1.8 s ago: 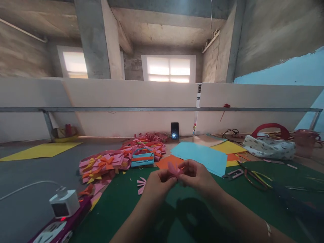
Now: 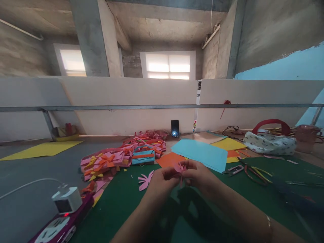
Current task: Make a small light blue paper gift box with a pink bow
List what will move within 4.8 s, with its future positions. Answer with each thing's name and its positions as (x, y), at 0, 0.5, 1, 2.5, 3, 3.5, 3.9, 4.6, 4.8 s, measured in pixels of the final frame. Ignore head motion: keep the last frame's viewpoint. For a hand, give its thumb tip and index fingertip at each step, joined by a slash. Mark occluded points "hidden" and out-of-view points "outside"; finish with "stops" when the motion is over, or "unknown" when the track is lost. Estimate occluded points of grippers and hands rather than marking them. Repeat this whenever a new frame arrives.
pink paper bow cutout: (179, 169) (181, 170) (181, 177) (179, 171) (178, 174) (178, 176) (177, 174) (177, 170) (178, 168)
left hand: (184, 179)/(186, 174) (183, 183)/(188, 177) (184, 188)/(185, 184) (181, 170)/(177, 170) (180, 178)/(174, 168) (183, 180)/(178, 171) (181, 179)/(176, 170) (178, 169)/(177, 172) (179, 169)/(176, 168)
right hand: (181, 176)/(178, 166) (183, 179)/(178, 170) (191, 152)/(188, 155) (184, 163)/(185, 164) (180, 164)/(181, 169) (184, 170)/(182, 170) (189, 161)/(183, 160) (185, 174)/(180, 174) (184, 170)/(179, 170)

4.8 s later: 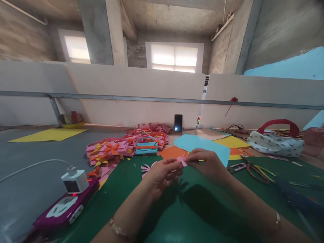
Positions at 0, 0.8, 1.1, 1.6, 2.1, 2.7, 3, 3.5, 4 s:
left hand: (183, 162)/(179, 161) (181, 163)/(176, 157) (184, 165)/(179, 158) (183, 168)/(181, 158) (181, 169)/(184, 162) (187, 165)/(182, 156) (182, 164)/(176, 156) stops
right hand: (188, 162)/(183, 162) (182, 165)/(178, 164) (182, 164)/(181, 159) (182, 164)/(186, 148) (181, 163)/(181, 157) (182, 166)/(186, 148) (183, 168)/(185, 148) (184, 160)/(185, 151) (185, 160)/(187, 156)

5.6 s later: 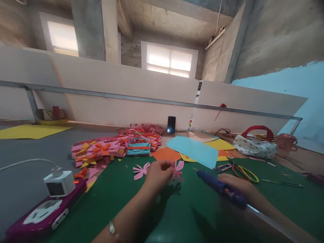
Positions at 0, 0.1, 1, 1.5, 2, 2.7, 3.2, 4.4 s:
blue hot glue gun: hidden hidden (204, 192) (203, 191) (233, 177) (242, 181) stops
left hand: (174, 171)/(176, 169) (174, 171)/(177, 170) (176, 171)/(180, 172) (177, 172)/(181, 172) (177, 172)/(180, 171) (178, 169)/(179, 168) (176, 168)/(176, 165) (183, 172)/(180, 168)

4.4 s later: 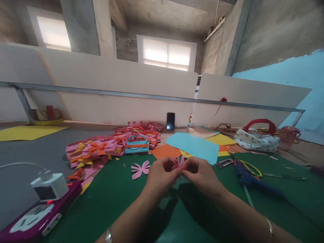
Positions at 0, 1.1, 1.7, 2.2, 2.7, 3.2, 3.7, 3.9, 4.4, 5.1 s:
pink paper bow cutout: (179, 164) (180, 168) (178, 170) (179, 175) (180, 175) stops
blue hot glue gun: (246, 177) (246, 177) hidden hidden (213, 191) (212, 191) (218, 190) (213, 193) (213, 192) (245, 175)
left hand: (183, 170)/(179, 166) (182, 169)/(179, 166) (175, 176)/(179, 171) (176, 178)/(181, 168) (180, 177)/(182, 169) stops
right hand: (181, 171)/(182, 172) (184, 167)/(187, 164) unknown

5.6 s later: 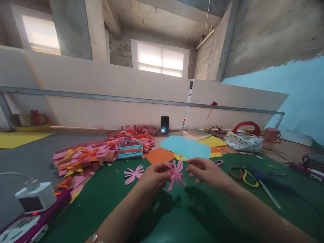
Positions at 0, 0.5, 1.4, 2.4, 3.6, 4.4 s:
pink paper bow cutout: (176, 173) (174, 177) (172, 179) (172, 177) (177, 172) (177, 175)
left hand: (175, 176)/(175, 168) (174, 183)/(177, 172) (171, 186)/(177, 174) (175, 181)/(175, 173) (176, 176)/(173, 163) (181, 176)/(178, 168)
right hand: (188, 166)/(186, 164) (178, 169)/(179, 170) (180, 175)/(176, 179) (179, 176)/(175, 179) (178, 173)/(178, 163) (176, 174)/(178, 164)

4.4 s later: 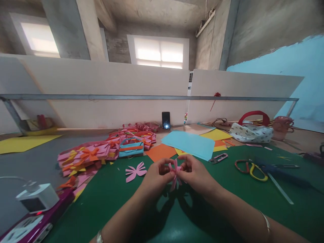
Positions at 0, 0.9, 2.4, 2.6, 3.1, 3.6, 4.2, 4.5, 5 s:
pink paper bow cutout: (176, 172) (176, 178) (174, 170) (172, 165) (170, 164) (161, 158) (168, 163) (168, 165) (168, 166)
small metal thread snips: (219, 158) (219, 158) (219, 158) (219, 158) (217, 155) (177, 154) (179, 163) stops
left hand: (180, 173)/(177, 164) (180, 183)/(176, 170) (177, 171)/(170, 164) (174, 167)/(169, 161) (172, 168)/(167, 160) (164, 161)/(158, 154) (170, 165)/(164, 157) (170, 168)/(164, 159) (167, 170)/(164, 159)
right hand: (175, 171)/(177, 160) (177, 172)/(177, 159) (199, 157)/(194, 151) (238, 155)/(231, 157) (227, 165)/(219, 163) (179, 155)/(176, 164) (178, 160)/(181, 174) (178, 164)/(181, 176) (178, 168)/(192, 170)

